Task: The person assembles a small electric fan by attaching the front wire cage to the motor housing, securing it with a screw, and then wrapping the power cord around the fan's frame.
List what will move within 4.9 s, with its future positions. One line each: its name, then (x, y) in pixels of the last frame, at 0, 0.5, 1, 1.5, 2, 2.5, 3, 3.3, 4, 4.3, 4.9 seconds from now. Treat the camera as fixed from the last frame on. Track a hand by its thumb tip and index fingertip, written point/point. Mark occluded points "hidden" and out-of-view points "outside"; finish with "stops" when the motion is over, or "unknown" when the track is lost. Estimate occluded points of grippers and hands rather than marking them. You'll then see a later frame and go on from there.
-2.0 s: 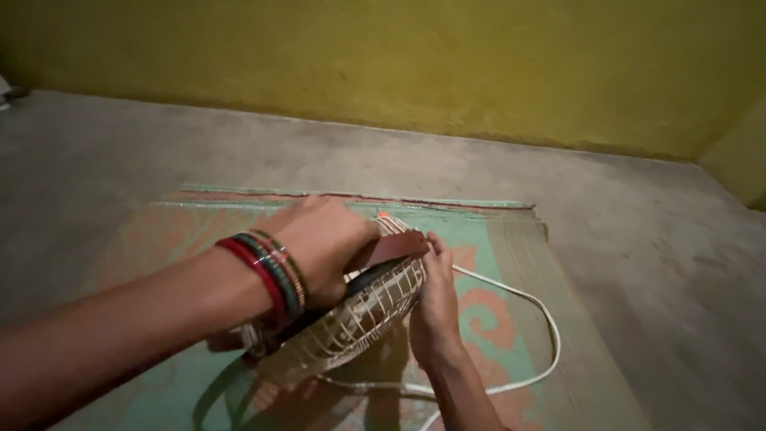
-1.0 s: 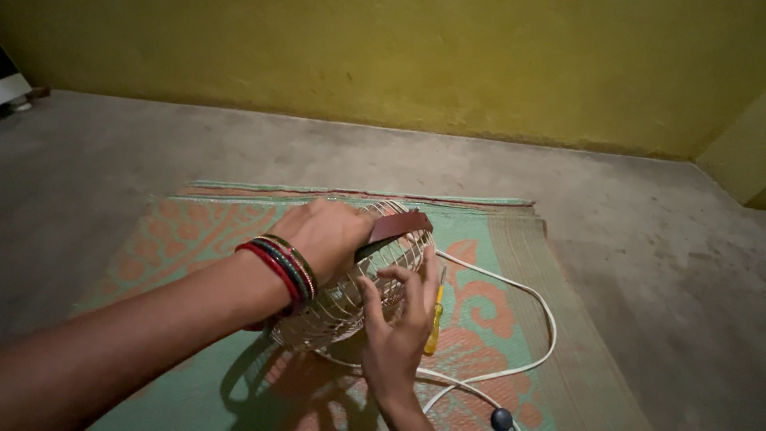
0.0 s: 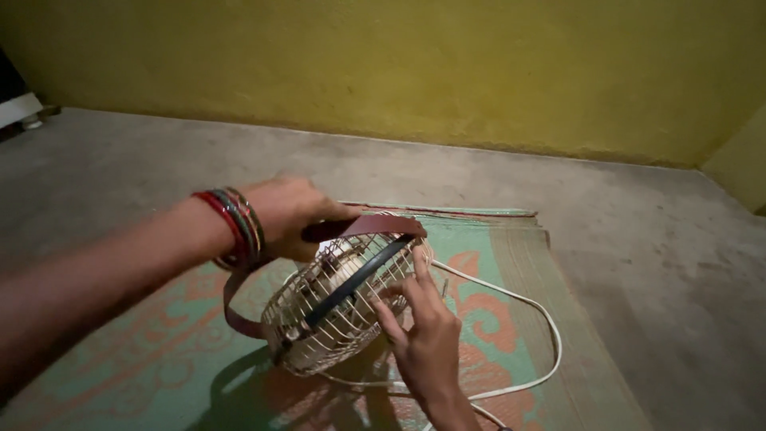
small white wire-cage electric fan: (341, 295) (356, 308) (352, 310) (353, 307) (350, 308) (347, 308) (345, 305) (347, 308) (348, 315) stops
maroon curved fan bracket: (309, 231) (297, 220) (295, 232) (303, 234) (293, 228) (289, 226) (284, 226) (295, 230) (294, 232) (292, 236) (277, 238)
left hand: (309, 250)/(355, 220) (318, 230)/(370, 204) (345, 251)/(377, 223) (373, 233)/(393, 222) (368, 218)/(384, 205) (368, 218)/(385, 206) (351, 220)/(382, 201) (384, 228)/(391, 210) (397, 238)/(415, 229) (398, 243)/(412, 233) (394, 246)/(402, 233)
right hand: (376, 302)/(392, 295) (414, 323)/(426, 314) (411, 326)/(420, 316) (412, 323)/(419, 310) (413, 325)/(422, 313) (407, 322)/(417, 310) (413, 309)/(414, 298) (382, 280)/(428, 248) (404, 285)/(429, 258) stops

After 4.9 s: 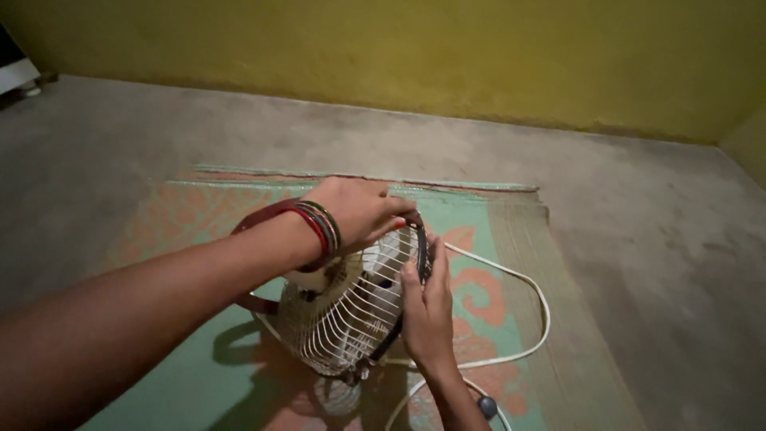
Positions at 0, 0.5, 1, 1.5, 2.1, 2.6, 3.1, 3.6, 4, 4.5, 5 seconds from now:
small white wire-cage electric fan: (349, 295) (358, 303) (365, 303) (362, 308) (348, 307) (357, 305) stops
maroon curved fan bracket: (275, 212) (276, 220) (288, 217) (281, 225) (270, 232) (273, 234) (281, 226) stops
black screw knob: (486, 407) (486, 407) hidden hidden (484, 304) (462, 222) (447, 229) (437, 226) stops
left hand: (401, 224)/(409, 209) (406, 242)/(412, 210) (415, 250)/(422, 217) (413, 253)/(421, 218) (411, 256)/(420, 219) (415, 261)/(423, 221) (418, 264)/(420, 228) stops
right hand: (410, 265)/(437, 236) (436, 284)/(439, 259) (484, 390)/(498, 373) (493, 398)/(499, 387) (477, 311)/(483, 296) (467, 228)/(467, 207) (451, 236)/(451, 216) (446, 233)/(444, 214) (451, 238)/(442, 218) (447, 221)/(444, 213) (452, 224)/(447, 212)

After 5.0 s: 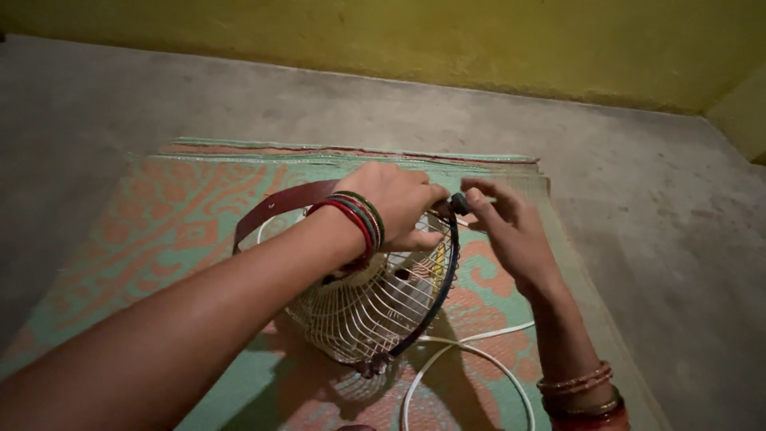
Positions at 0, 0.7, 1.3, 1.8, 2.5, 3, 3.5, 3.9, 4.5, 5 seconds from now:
left hand: (439, 242)/(433, 199) (435, 240)/(433, 196) (435, 240)/(433, 195) (433, 237)/(435, 192) (429, 237)/(434, 190) stops
right hand: (471, 196)/(463, 184) (466, 210)/(463, 183) (463, 211)/(457, 187) (460, 211)/(455, 186) (455, 208)/(452, 196) (458, 212)/(452, 189) (452, 204)/(448, 194) (460, 206)/(454, 187) stops

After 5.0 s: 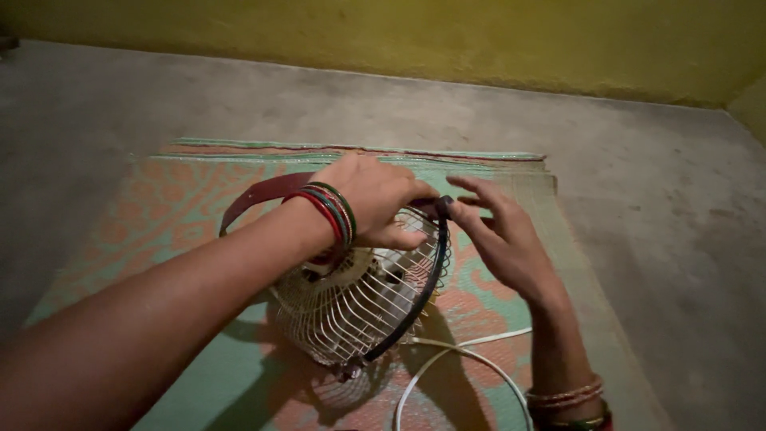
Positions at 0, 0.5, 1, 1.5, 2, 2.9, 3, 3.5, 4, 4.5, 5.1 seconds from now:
right hand: (451, 207)/(447, 182) (451, 200)/(452, 191) (442, 203)/(451, 205) (446, 217)/(442, 191) (435, 206)/(454, 200) (436, 198)/(454, 202) (436, 197)/(455, 204) (440, 211)/(449, 194) (435, 202)/(453, 208) (441, 216)/(446, 193) (436, 210)/(446, 196)

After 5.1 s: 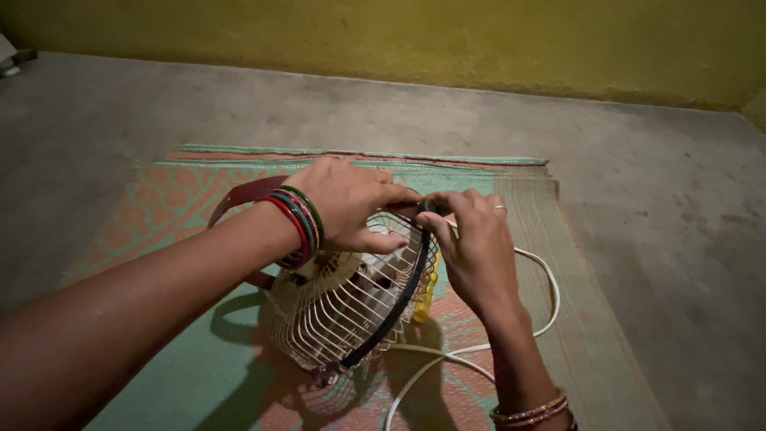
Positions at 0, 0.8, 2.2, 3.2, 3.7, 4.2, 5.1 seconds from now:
small white wire-cage electric fan: (347, 287) (350, 282) (344, 288) (346, 284) (345, 284) (350, 286) (364, 293)
maroon curved fan bracket: (256, 189) (250, 200) (259, 197) (267, 191) (270, 183) (276, 185) (316, 194)
black screw knob: (429, 211) (438, 220) (444, 228) (447, 228) (442, 223) (444, 222) (459, 218)
yellow screwdriver: (426, 292) (426, 292) (426, 292) (426, 292) (426, 292) (426, 292) (512, 291)
left hand: (400, 242)/(411, 193) (396, 256)/(410, 206) (403, 258)/(402, 208) (408, 258)/(410, 210) (404, 246)/(405, 200) (384, 207)/(391, 182) (408, 208)/(408, 189)
right hand: (421, 216)/(431, 203) (420, 211)/(438, 217) (426, 211)/(450, 231) (428, 211)/(452, 234) (428, 204)/(441, 230) (464, 231)/(455, 254) (518, 312)/(526, 302)

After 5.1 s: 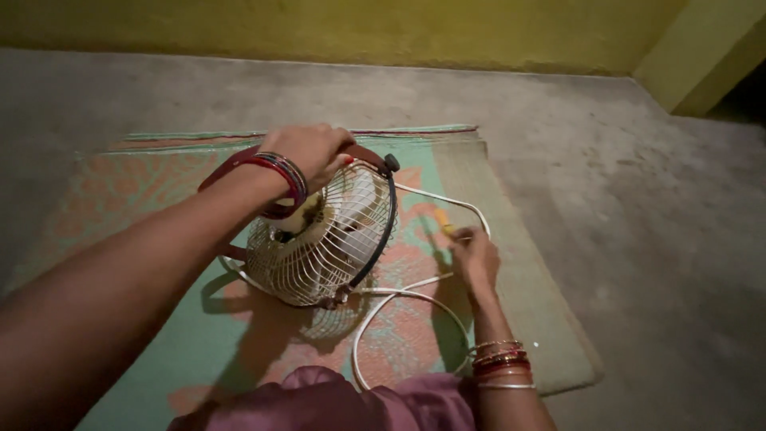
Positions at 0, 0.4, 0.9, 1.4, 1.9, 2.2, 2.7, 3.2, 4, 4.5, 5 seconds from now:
small white wire-cage electric fan: (321, 232) (351, 244) (346, 245) (341, 248) (329, 252) (325, 257) (341, 256) (347, 253) (324, 237) (330, 231) (307, 222)
maroon curved fan bracket: (269, 152) (350, 173) (351, 179) (345, 202) (341, 223) (341, 273) (350, 328) (354, 337) (363, 287) (369, 305) (350, 265)
black screw knob: (391, 163) (432, 207) (431, 214) (424, 219) (417, 224) (412, 227) (428, 234) (434, 229) (407, 185) (412, 193) (384, 165)
yellow screwdriver: (448, 229) (466, 252) (487, 281) stops
left hand: (349, 157)/(348, 144) (378, 182)/(381, 161) (345, 196)/(341, 170) (319, 221)/(308, 201) (317, 243)/(304, 226) (321, 292)/(311, 261) (328, 347)/(330, 321) (322, 359)/(341, 328) (371, 320)/(393, 261) (354, 315)/(372, 289) (377, 293)/(382, 222)
right hand: (453, 245)/(460, 236) (473, 265)/(494, 257) (374, 241)/(437, 207) (366, 244)/(410, 185) (396, 231)/(412, 199) (412, 244)/(412, 236) (420, 273)/(427, 266) (424, 279)/(445, 267) (451, 249)/(403, 240) (441, 239)/(411, 243) (415, 232)/(384, 231)

